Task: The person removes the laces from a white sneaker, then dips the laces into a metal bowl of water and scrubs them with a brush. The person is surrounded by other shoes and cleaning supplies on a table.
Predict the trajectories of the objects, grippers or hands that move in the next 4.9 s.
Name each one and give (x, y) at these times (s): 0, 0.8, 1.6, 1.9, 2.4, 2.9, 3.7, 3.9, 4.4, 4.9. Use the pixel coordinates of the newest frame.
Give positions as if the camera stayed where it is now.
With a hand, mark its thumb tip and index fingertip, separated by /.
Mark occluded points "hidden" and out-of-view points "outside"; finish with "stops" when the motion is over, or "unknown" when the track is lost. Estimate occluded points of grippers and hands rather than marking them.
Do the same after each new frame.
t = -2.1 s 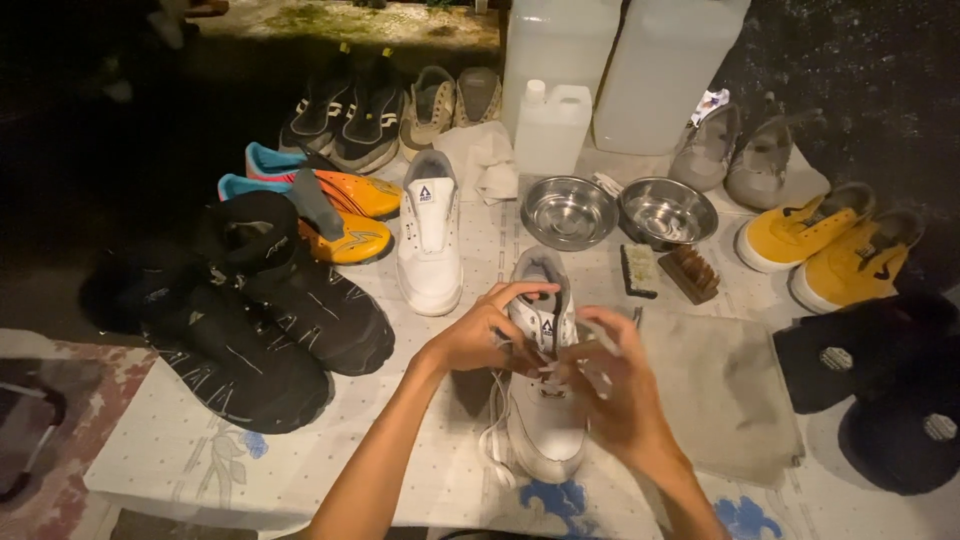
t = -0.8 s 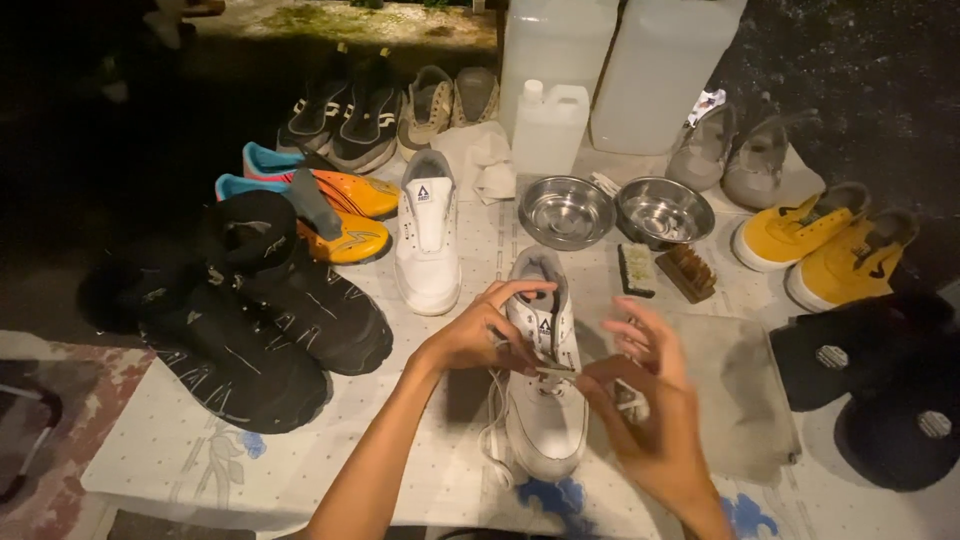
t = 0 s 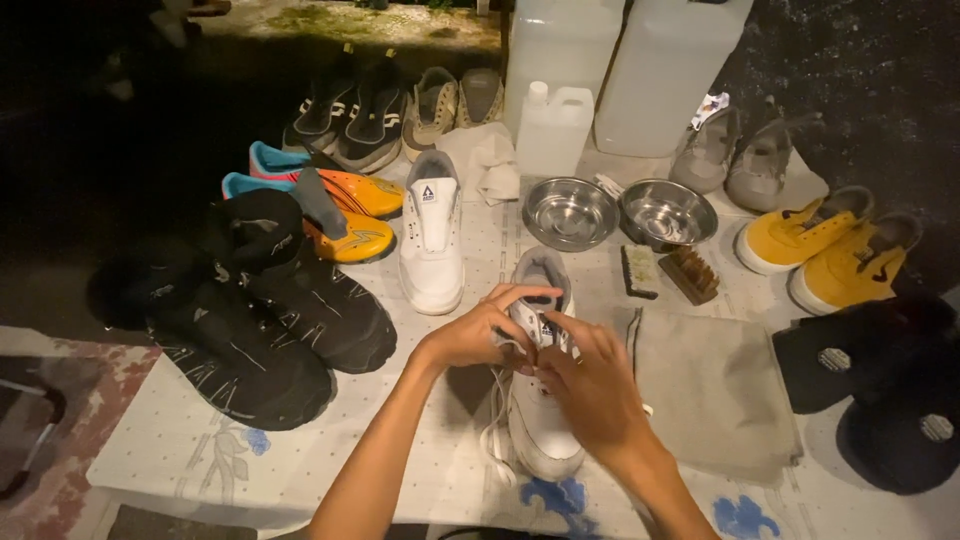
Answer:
white shoelace: (525, 384) (552, 372) (565, 380) (564, 391) (561, 380) stops
left hand: (534, 372)/(532, 366) (533, 379)/(541, 368) (539, 375)/(567, 375) (551, 395)/(565, 387) (551, 370)/(510, 372) (566, 363)/(562, 368) (570, 371)/(563, 374) (570, 365)/(564, 372) (573, 373)/(559, 378) (570, 369)/(565, 370)
right hand: (540, 368)/(544, 358) (585, 357)/(587, 342) (582, 397)/(586, 397) (573, 415)/(563, 425) (567, 369)/(582, 391) (569, 375)/(569, 386) (582, 374)/(583, 370) (586, 382)/(578, 364) (574, 383)/(573, 366) (585, 373)/(580, 372)

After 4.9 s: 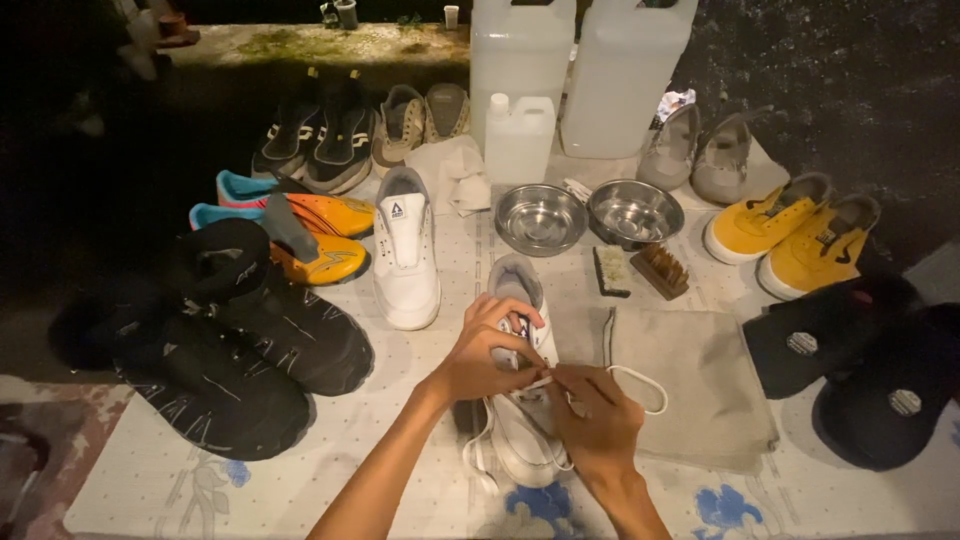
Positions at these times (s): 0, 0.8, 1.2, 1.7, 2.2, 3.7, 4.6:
white shoelace: (540, 384) (539, 390) (537, 389) (537, 391) (542, 394) (563, 402) (572, 393)
right hand: (559, 376)/(553, 375) (566, 370)/(549, 360) (567, 384)/(547, 354) (563, 370)/(553, 358) (574, 369)/(556, 358) (573, 360)/(574, 335) (567, 362)/(587, 325)

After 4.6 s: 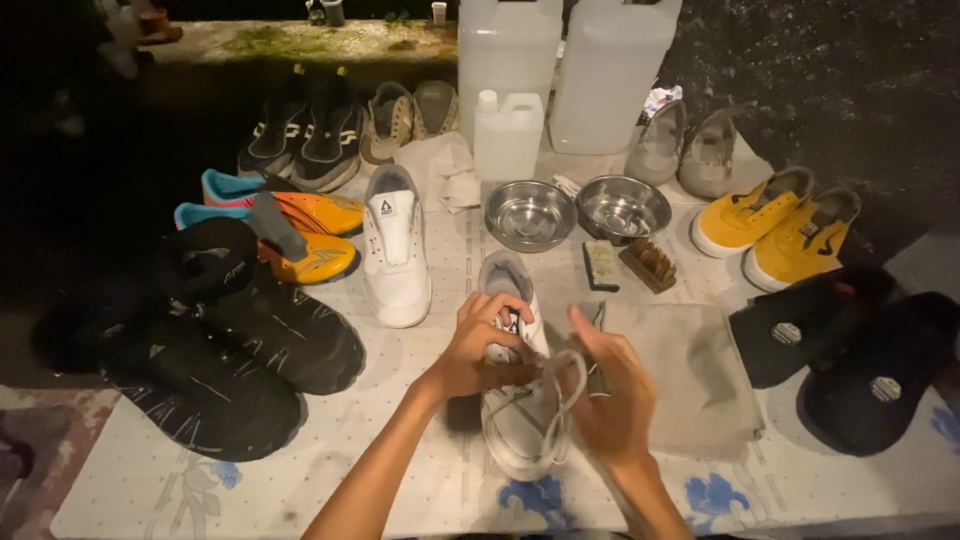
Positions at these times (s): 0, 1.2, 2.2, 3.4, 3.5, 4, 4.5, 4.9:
white shoelace: (562, 387) (564, 401) (596, 400) (575, 394) (575, 395) (584, 391) (505, 395) (508, 420)
left hand: (541, 376)/(531, 375) (537, 376)/(532, 374) (502, 396)/(509, 380) (509, 405)/(511, 385) (504, 394)/(510, 377) (492, 361)/(481, 367) (469, 385)/(484, 410) (513, 430)/(526, 430)
right hand: (557, 357)/(576, 320) (580, 354)/(560, 335) (657, 380)/(650, 331) (519, 387)/(519, 395) (516, 392)/(517, 391) (521, 396)/(526, 394) (526, 397)/(530, 393) (552, 414)/(530, 382)

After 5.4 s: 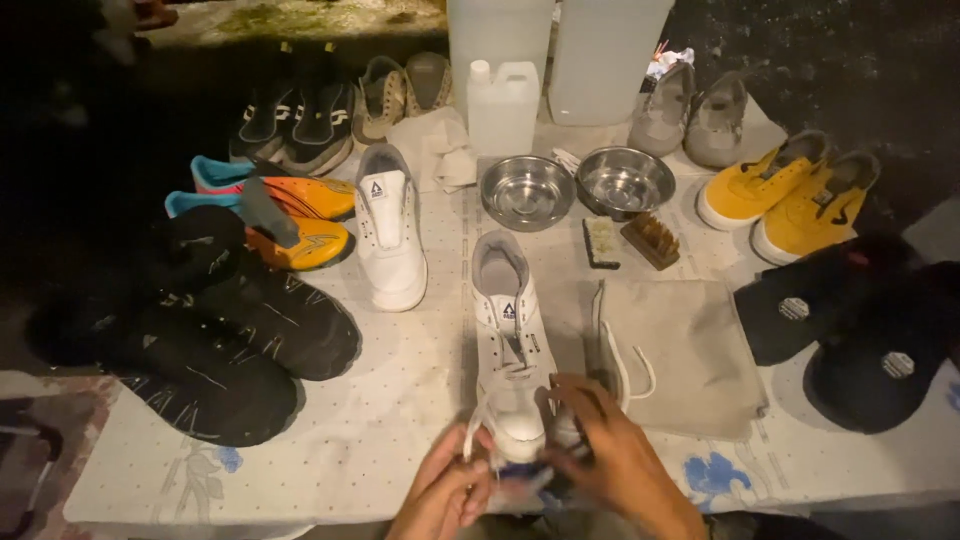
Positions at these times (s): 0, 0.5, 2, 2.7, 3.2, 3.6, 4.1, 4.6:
white shoelace: (480, 423) hidden (494, 369) (510, 373) (502, 372) (503, 374) (520, 372) (502, 371)
right hand: (542, 455)/(543, 386) (538, 464)/(536, 387) (504, 379)/(508, 371) (528, 383)/(526, 392) (503, 374)/(510, 379) (509, 377)/(507, 383) (540, 369)/(549, 376) (501, 369)/(501, 378)

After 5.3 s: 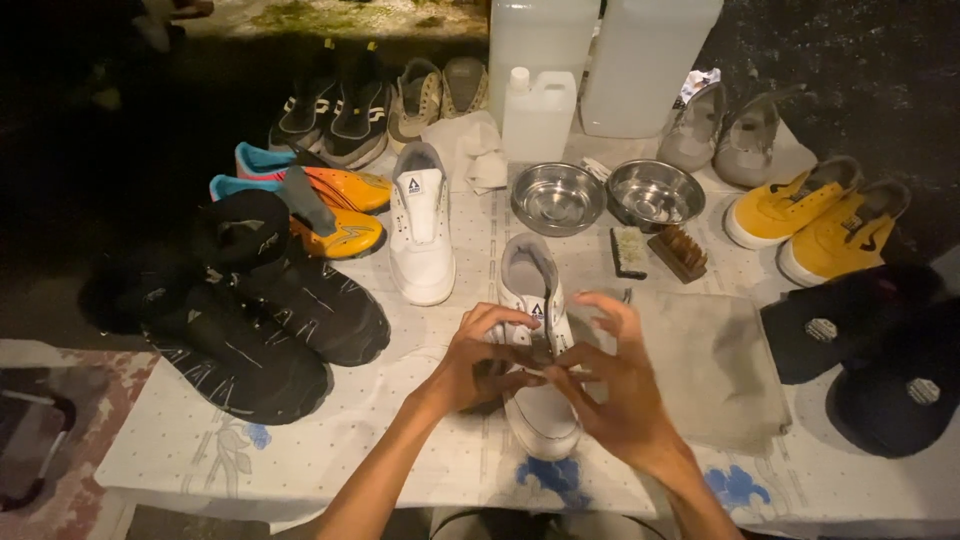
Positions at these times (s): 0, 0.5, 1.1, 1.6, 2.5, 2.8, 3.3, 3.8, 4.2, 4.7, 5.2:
white shoelace: (546, 370) (552, 375) (534, 372) (573, 370) (545, 372) (542, 376) (597, 387) (579, 376) (643, 391) (633, 412) (619, 395)
right hand: (548, 372)/(551, 373) (587, 363)/(595, 350) (534, 375)/(520, 369) (622, 382)/(626, 397) (551, 374)/(548, 377) (540, 383)/(540, 391) (687, 431)/(685, 444) (576, 378)/(578, 360) (536, 367)/(541, 367) (707, 372)/(701, 398) (617, 354)/(616, 348)

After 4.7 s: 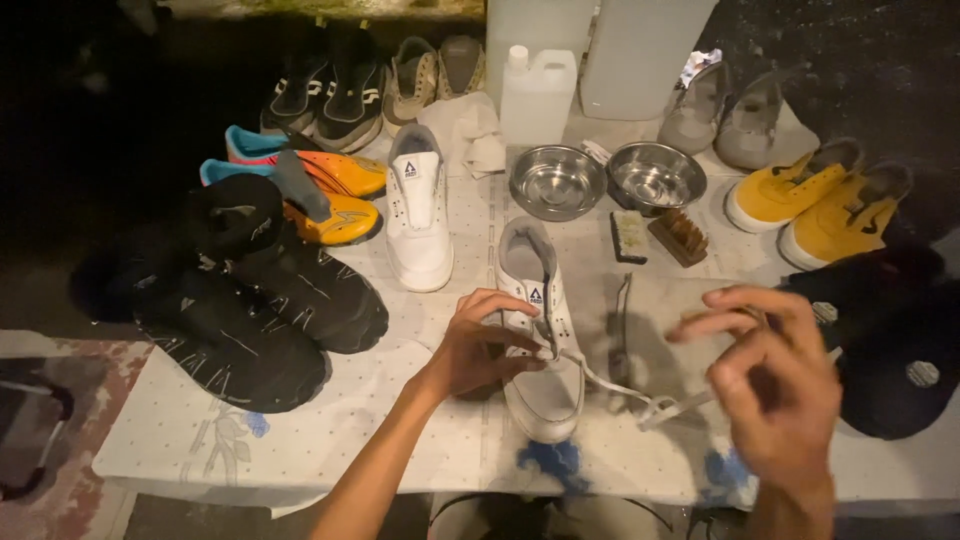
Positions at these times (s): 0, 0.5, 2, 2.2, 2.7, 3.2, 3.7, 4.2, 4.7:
white shoelace: (638, 397) (620, 380) (681, 347) (677, 345) (707, 339) (698, 347) (674, 343) (692, 346) (694, 344)
left hand: (538, 367)/(538, 352) (555, 362)/(547, 339) (564, 353)/(564, 346) (562, 357)/(559, 350) (564, 351)/(566, 345) stops
right hand: (714, 356)/(707, 383) (618, 338)/(618, 332) (578, 357)/(576, 348) (589, 353)/(589, 353) (857, 298)/(853, 314) (601, 349)/(594, 336) (638, 345)/(632, 350) (581, 366)/(580, 348) (574, 355)/(573, 355)

